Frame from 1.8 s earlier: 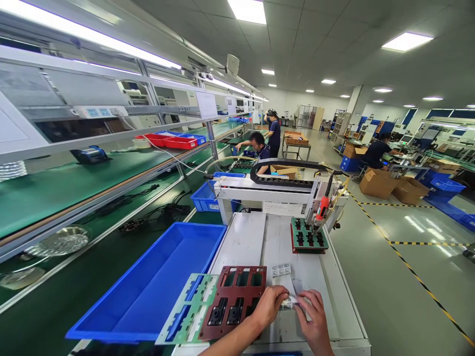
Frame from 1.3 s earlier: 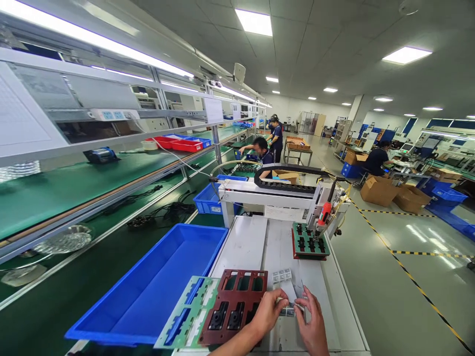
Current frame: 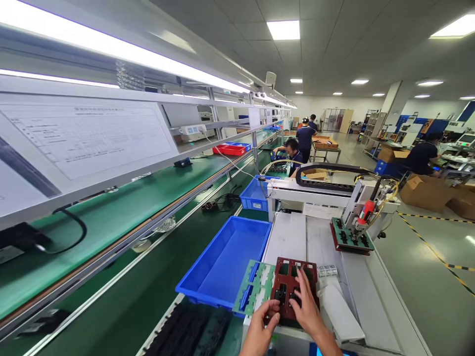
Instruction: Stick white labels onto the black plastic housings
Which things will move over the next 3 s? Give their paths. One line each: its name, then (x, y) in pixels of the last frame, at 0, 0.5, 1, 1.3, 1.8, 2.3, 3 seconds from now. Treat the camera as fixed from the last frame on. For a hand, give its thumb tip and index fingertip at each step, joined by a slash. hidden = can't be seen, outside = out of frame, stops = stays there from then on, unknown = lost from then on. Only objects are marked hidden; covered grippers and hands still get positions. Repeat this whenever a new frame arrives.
black plastic housing: (295, 298) (286, 309) (281, 311) (283, 310) (285, 309) (286, 310) (290, 315)
small white label: hidden hidden hidden (282, 326) (285, 324) (284, 324) (294, 331)
small white label: hidden hidden (308, 278) (298, 282) (301, 282) (304, 284) (303, 295)
left hand: (281, 313)/(281, 304) (287, 324)/(295, 309) (285, 330)/(277, 300) (288, 327)/(281, 300) (290, 327)/(283, 298) (290, 329)/(283, 300) (295, 339)/(286, 303)
right hand: (295, 296)/(299, 271) (300, 280)/(315, 255) (303, 303)/(312, 281) (291, 309)/(301, 285) (291, 308)/(302, 285) (291, 310)/(306, 287) (298, 315)/(302, 297)

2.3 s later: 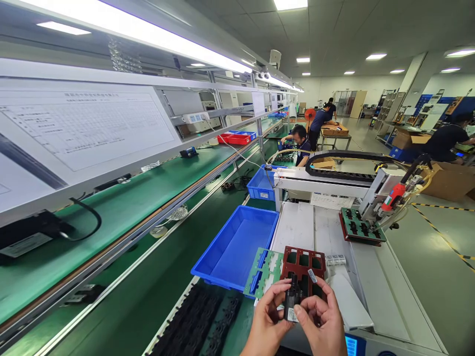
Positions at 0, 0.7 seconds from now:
small white label: (292, 314) (303, 322)
small white label: (312, 276) (312, 287)
left hand: (298, 320)/(291, 290) (303, 330)/(294, 294)
right hand: (299, 302)/(314, 279) (306, 307)/(310, 288)

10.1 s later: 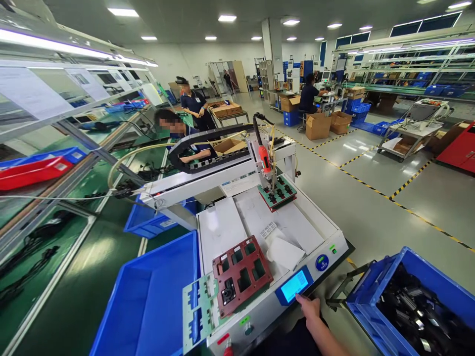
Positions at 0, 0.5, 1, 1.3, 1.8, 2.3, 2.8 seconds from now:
black plastic housing: hidden hidden outside outside (201, 355) outside (189, 355)
black plastic housing: (229, 292) (229, 292) (228, 291) (224, 289) (212, 331) (215, 324) (214, 323)
small white label: hidden hidden hidden hidden (215, 274) (218, 298) (217, 334)

